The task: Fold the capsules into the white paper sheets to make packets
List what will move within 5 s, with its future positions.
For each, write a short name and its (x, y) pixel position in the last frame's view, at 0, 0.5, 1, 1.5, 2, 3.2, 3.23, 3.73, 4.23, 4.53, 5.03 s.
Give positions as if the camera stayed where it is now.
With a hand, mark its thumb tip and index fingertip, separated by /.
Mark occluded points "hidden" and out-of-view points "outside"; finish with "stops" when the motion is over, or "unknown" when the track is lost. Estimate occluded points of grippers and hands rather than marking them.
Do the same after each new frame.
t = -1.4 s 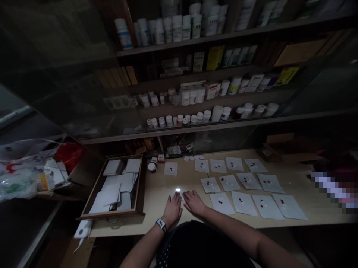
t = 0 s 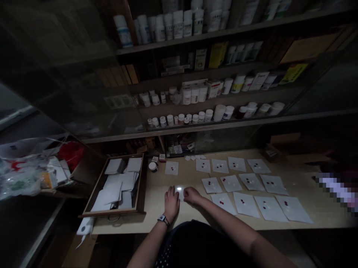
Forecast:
left hand: (177, 200)/(179, 194) (179, 203)/(182, 200) (179, 201)/(183, 197) (179, 201)/(181, 199) (181, 201)/(184, 199) (182, 204)/(185, 202) (182, 205)/(185, 202) (183, 197)/(182, 200) (187, 201)/(183, 196) (183, 198)/(183, 191) (187, 210)/(187, 195)
right hand: (185, 200)/(184, 198) (185, 201)/(185, 202) (184, 200)/(183, 202) (183, 200)/(182, 201) (184, 197)/(184, 200) (185, 201)/(184, 202) (185, 201)/(184, 202) (184, 198)/(182, 198) (185, 198)/(187, 197) (187, 197)/(186, 194) (189, 207)/(183, 195)

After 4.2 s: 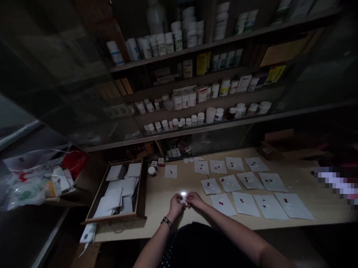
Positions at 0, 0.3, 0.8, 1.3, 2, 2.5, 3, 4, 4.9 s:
folded white paper packet: (184, 199) (184, 198) (184, 197) (184, 195) (206, 158) stops
white paper sheet with capsules: (201, 167) (201, 167) (201, 167) (201, 167) (201, 167) (201, 167) (197, 174) (182, 200) (181, 199)
left hand: (187, 203)/(182, 199) (183, 201)/(182, 194) (187, 212)/(186, 197) (188, 214)/(186, 198) (190, 192)/(191, 183) (200, 182)/(199, 173) (200, 188)/(196, 181) (183, 215)/(184, 215) (183, 218)/(183, 216)
right hand: (185, 201)/(186, 199) (187, 199)/(186, 197) (189, 210)/(183, 198) (190, 208)/(184, 197) (208, 160)/(207, 160) (209, 169)/(206, 169) (203, 185)/(200, 183) (190, 213)/(184, 206) (186, 202)/(183, 200)

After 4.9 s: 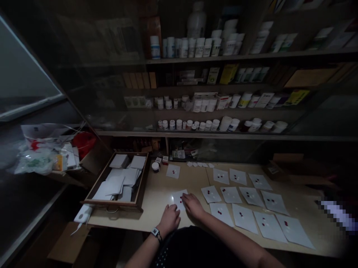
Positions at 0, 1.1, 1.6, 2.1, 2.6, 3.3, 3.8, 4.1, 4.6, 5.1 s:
left hand: (179, 218)/(179, 217) (178, 199)/(179, 197) (178, 198)/(180, 198) (183, 211)/(184, 199) (182, 217)/(186, 204) (180, 214)/(184, 203) (181, 216)/(183, 202) (181, 212)/(184, 203) (180, 209)/(181, 210) (180, 203)/(182, 196)
right hand: (185, 203)/(181, 201) (187, 204)/(184, 204) (188, 201)/(185, 202) (187, 202)/(182, 196) (186, 208)/(181, 199) (188, 212)/(182, 204) (185, 209)/(180, 199) (186, 208)/(181, 201) (188, 209)/(182, 202) (185, 202)/(182, 202)

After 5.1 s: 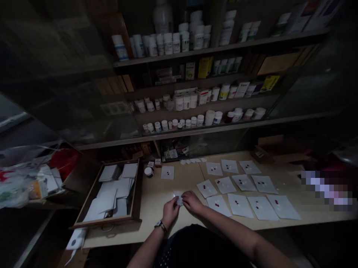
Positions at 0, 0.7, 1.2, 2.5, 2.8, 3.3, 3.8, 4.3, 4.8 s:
left hand: (178, 205)/(179, 197) (177, 203)/(176, 195) (180, 214)/(183, 202) (175, 196)/(177, 190) (176, 198)/(179, 199) (177, 201)/(179, 204) (177, 207)/(179, 207) (176, 214)/(181, 204) (177, 214)/(181, 205)

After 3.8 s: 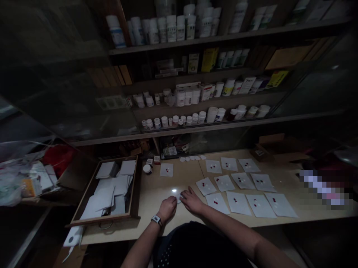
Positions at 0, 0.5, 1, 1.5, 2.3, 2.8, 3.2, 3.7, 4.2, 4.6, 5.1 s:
left hand: (176, 204)/(178, 204) (174, 211)/(179, 202) (176, 211)/(180, 202) (181, 209)/(182, 198) (181, 209)/(182, 200) (179, 212)/(181, 203) (178, 212)/(182, 203) (179, 210)/(181, 202) (181, 212)/(182, 201) stops
right hand: (183, 203)/(179, 200) (185, 199)/(180, 195) (180, 206)/(177, 193) (187, 191)/(184, 189) (182, 192)/(180, 192) (180, 194)/(179, 192) (180, 194)/(180, 196) (181, 197)/(181, 200) (182, 199)/(182, 201) (182, 199)/(182, 201) (183, 194)/(182, 196)

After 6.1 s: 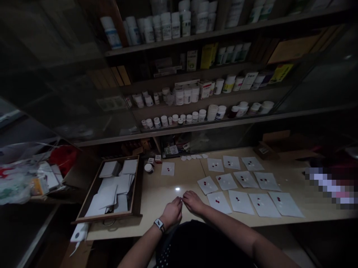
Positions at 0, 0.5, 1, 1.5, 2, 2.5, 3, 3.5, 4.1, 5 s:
white paper sheet with capsules: (182, 199) (183, 199) (182, 200) (182, 197) (182, 196) (183, 196) (184, 196) (183, 195) (182, 193) (183, 192)
left hand: (181, 212)/(184, 203) (179, 213)/(185, 204) (182, 215)/(186, 201) (179, 207)/(183, 203) (186, 209)/(185, 204) (185, 206)/(185, 204) (182, 202)/(183, 203) (183, 202)/(184, 202) (179, 196)/(181, 198) (183, 196)/(185, 199)
right hand: (183, 202)/(182, 202) (189, 211)/(182, 202) (193, 213)/(185, 205) (189, 205)/(183, 202) unknown

